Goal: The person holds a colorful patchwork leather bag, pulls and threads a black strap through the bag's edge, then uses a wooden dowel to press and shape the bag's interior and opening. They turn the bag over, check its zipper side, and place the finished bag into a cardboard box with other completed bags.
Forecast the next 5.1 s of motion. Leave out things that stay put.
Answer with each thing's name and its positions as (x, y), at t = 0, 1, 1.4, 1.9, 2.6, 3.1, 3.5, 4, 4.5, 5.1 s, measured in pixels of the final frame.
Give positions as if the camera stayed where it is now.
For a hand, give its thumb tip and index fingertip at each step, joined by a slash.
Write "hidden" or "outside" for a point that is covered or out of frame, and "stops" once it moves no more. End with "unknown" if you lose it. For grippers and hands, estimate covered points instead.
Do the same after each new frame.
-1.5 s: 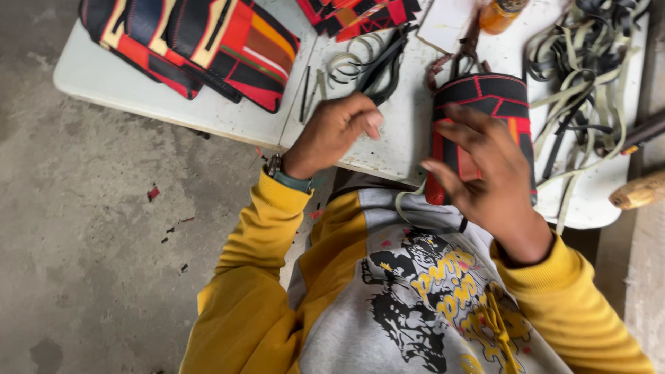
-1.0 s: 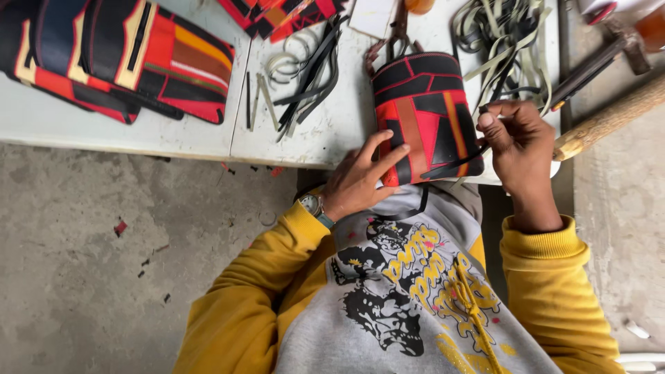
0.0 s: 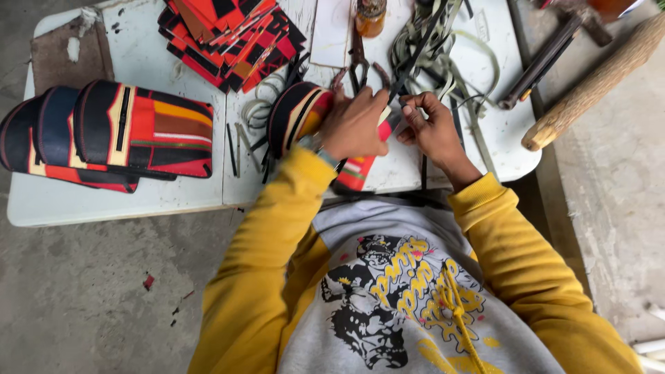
red and black patchwork leather bag: (324, 133) (352, 124) (356, 124) (355, 124) (355, 126) (342, 135) (345, 140) (337, 142) (332, 142) (318, 146)
long black strap with pale underside: (424, 166) (489, 136) (452, 166) (454, 160) (447, 163) (434, 152) (402, 165) (434, 166) (426, 156) (405, 178)
left hand: (382, 147)/(382, 97) (398, 162)/(405, 119) (414, 158)/(429, 122) (425, 161)/(427, 124) (433, 156)/(436, 123) (408, 166)/(403, 126) (390, 149)/(391, 131) (377, 159)/(377, 142) (367, 172)/(363, 159) (341, 203)/(324, 190)
right hand: (408, 106)/(408, 106) (514, 125)/(512, 121) (449, 134)/(444, 132) (438, 145)/(443, 135) (439, 139)/(451, 130) (458, 153)/(446, 122) (428, 149)/(409, 125) (418, 149)/(422, 141) (409, 143)/(410, 142) (372, 184)/(371, 175)

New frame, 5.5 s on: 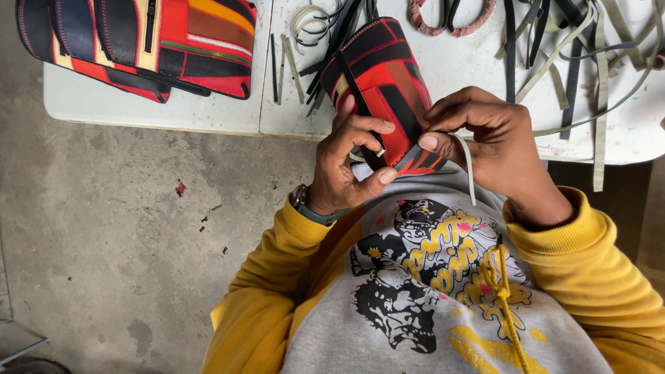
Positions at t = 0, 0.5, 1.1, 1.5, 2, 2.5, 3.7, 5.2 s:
red and black patchwork leather bag: (384, 96) (393, 88) (405, 75) (409, 72) (407, 77) (397, 65) (388, 47) (386, 50)
scissors with wrapped handles: (450, 15) (450, 15) (450, 15) (450, 15) (450, 15) outside (485, 165) (474, 169)
long black strap with pale underside: (464, 154) (445, 103) (435, 129) hidden hidden hidden (423, 93) (430, 93)
left hand: (391, 171)/(374, 153) (424, 144)/(411, 105) (443, 130)/(437, 100) (473, 111)/(475, 76) (462, 117)/(467, 82) (418, 124)/(406, 83) (417, 116)/(401, 73) (420, 113)/(403, 72)
right hand: (422, 141)/(429, 130) (449, 107)/(453, 71) (442, 119)/(407, 86) (470, 97)/(446, 52) (462, 89)/(457, 35) (451, 27)/outside (491, 192)/(499, 150) (468, 191)/(477, 142)

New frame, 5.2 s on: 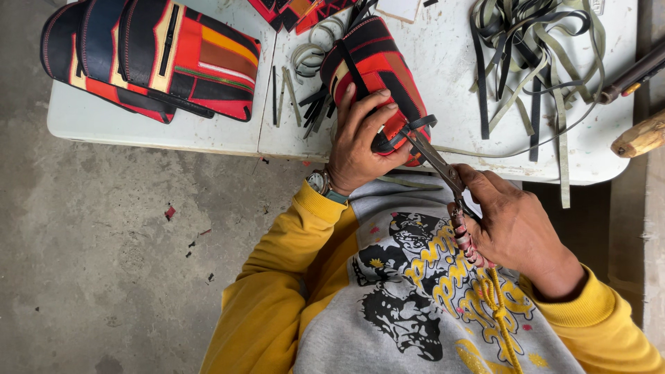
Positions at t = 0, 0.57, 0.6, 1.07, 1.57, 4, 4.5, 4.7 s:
red and black patchwork leather bag: (378, 88) (377, 91) (377, 89) (377, 92) (373, 50) (465, 76) (455, 75) (450, 76)
scissors with wrapped handles: (454, 187) (463, 187) (467, 183) (496, 85) (519, 130) stops
long black strap with pale underside: (416, 125) (398, 182) (399, 181) (405, 183) (378, 159) (380, 138) (394, 176) (398, 176)
short black leather strip: hidden (443, 98) (443, 98) (443, 98) (441, 100) (563, 106) (572, 113) (599, 117)
left hand: (407, 141)/(393, 106) (411, 138)/(394, 103) (411, 138)/(394, 102) (408, 142)/(401, 120) outside outside (482, 113)/(501, 70) (480, 111)/(502, 71)
right hand: (450, 208)/(456, 166) (469, 195)/(462, 162) (471, 191)/(463, 160) (496, 98)/(511, 69) (451, 106)/(452, 97) (528, 107)/(564, 74) (542, 127)/(547, 92) (583, 121)/(589, 106)

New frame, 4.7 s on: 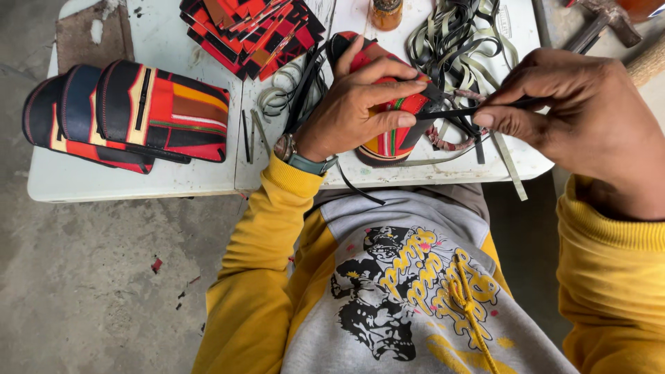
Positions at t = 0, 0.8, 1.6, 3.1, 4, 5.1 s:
red and black patchwork leather bag: (382, 99) (360, 103) (356, 105) (360, 92) (367, 59) (383, 42)
scissors with wrapped handles: (453, 130) (453, 130) (453, 130) (468, 76) (436, 153) (437, 142)
long black strap with pale underside: (355, 189) (364, 188) (373, 188) (362, 185) hidden (339, 162)
short black leather strip: (453, 112) (411, 115) (396, 139) hidden (381, 95) (401, 79)
left hand: (412, 124)/(422, 90) (386, 150)/(380, 106) (361, 158)/(356, 129) (369, 137)/(349, 82) (385, 114)/(352, 74) (395, 102)/(371, 60)
right hand: (490, 121)/(492, 109) (427, 106)/(431, 108) (396, 150)/(405, 144) (470, 90)/(475, 49) (434, 172)/(451, 145) (437, 163)/(450, 130)

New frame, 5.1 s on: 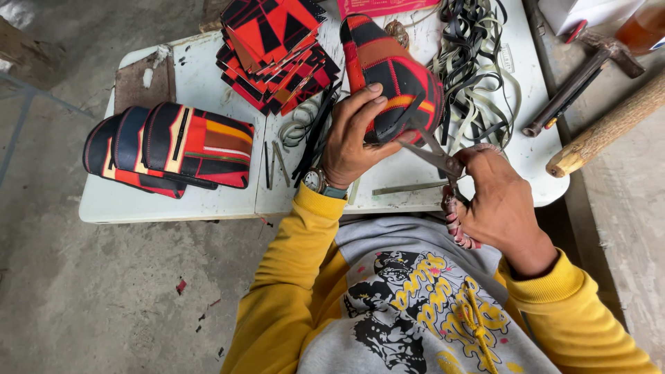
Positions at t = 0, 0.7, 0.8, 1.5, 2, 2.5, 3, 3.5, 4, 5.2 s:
red and black patchwork leather bag: (393, 83) (383, 87) (381, 88) (384, 116) (407, 101) (428, 99) (387, 171) (382, 193) (395, 187) (372, 185)
scissors with wrapped handles: (449, 171) (442, 176) (443, 177) (443, 131) (460, 162) stops
long black strap with pale underside: (354, 190) hidden hidden hidden hidden hidden hidden hidden hidden (400, 171)
left hand: (406, 134)/(382, 99) (403, 130)/(378, 96) (402, 131)/(377, 96) (402, 150)/(383, 110) (427, 142)/(416, 85) (358, 151)/(366, 137) (401, 129)/(420, 109) (393, 167)/(409, 149) (416, 149)/(433, 133) (386, 145)/(402, 132)
right hand: (449, 191)/(460, 159) (435, 187)/(447, 161) (436, 191)/(446, 166) (448, 129)/(450, 103) (419, 143)/(427, 91) (508, 103)/(507, 64) (532, 103)/(457, 87) (503, 105)/(488, 51) (603, 91)/(494, 58) (458, 166)/(426, 133)

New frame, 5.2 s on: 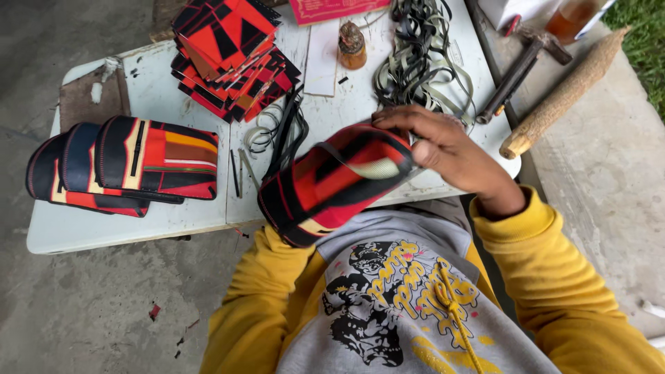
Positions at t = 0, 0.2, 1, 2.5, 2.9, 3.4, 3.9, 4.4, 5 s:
red and black patchwork leather bag: (338, 182) (334, 181) (349, 183) (346, 175) (375, 137) (366, 128) (354, 133) (396, 129) (399, 129)
long black strap with pale underside: (364, 166) (322, 134) (367, 177) (393, 154) (430, 91) (412, 75) (415, 120) (471, 134) (541, 136)
left hand: (348, 143)/(362, 129) (348, 148)/(362, 134) (369, 148)/(382, 132) (377, 134)/(390, 123) (399, 107)/(414, 98) (258, 139)/(256, 127) (414, 152)/(394, 89) (433, 150)/(417, 87) (441, 137)/(420, 66)
right hand: (411, 155)/(382, 127) (393, 154)/(376, 119) (472, 72)/(428, 52) (416, 158)/(401, 130) (451, 88)/(438, 84) (441, 74)/(426, 85) (417, 116)/(413, 107) (494, 126)/(494, 120) (638, 80)/(598, 75)

